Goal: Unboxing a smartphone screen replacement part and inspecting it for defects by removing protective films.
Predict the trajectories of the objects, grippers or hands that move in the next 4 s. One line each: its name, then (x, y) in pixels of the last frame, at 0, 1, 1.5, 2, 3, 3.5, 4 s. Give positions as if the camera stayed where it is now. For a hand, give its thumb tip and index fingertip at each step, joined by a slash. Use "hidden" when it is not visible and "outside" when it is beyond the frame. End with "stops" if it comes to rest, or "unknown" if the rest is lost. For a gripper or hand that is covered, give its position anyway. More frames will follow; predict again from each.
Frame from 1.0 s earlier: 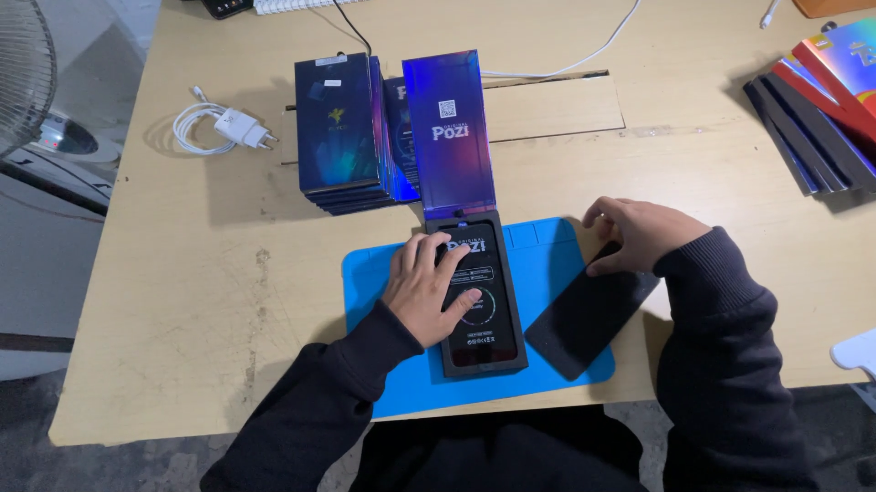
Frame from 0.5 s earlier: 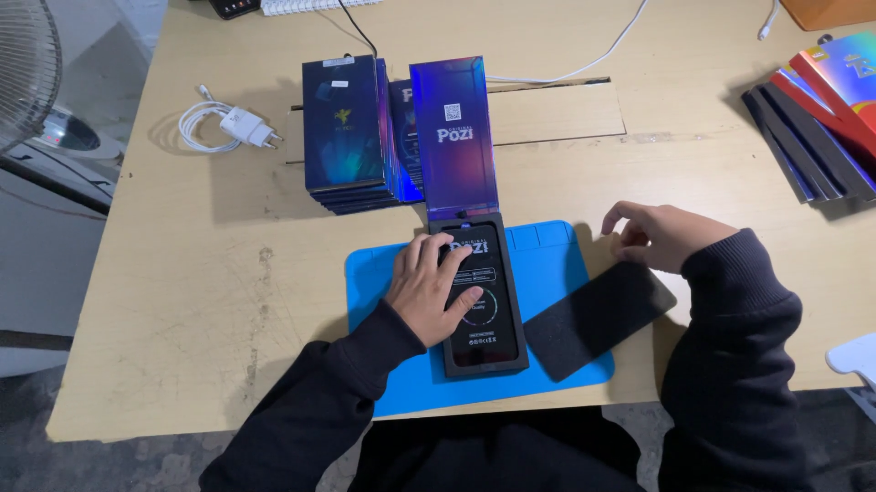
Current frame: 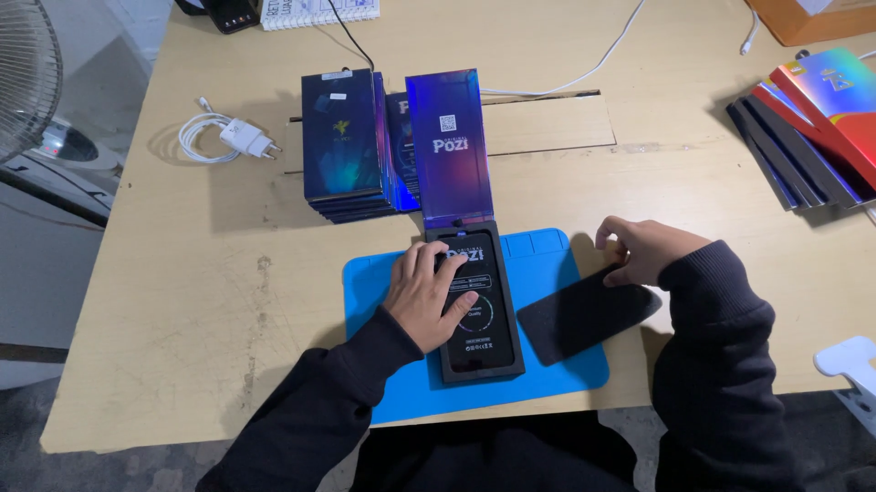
black foam pad: (589, 314) (478, 297) (478, 308) (476, 307) hidden hidden hidden
purple Pozi screen box: (464, 243) (464, 243) (464, 243) (464, 244) (477, 301) (477, 293) (455, 250)
left hand: (473, 291)/(464, 263) (452, 296)/(458, 273) (482, 349)/(467, 268) (477, 329)/(470, 265) (438, 264)/(430, 276) (447, 271)/(433, 247) (463, 275)/(408, 240)
right hand: (608, 283)/(604, 248) (472, 282)/(476, 258) (489, 311)/(478, 275) (497, 231)/(497, 184) (515, 234)/(505, 217) (498, 252)/(495, 204) (460, 330)/(460, 235)

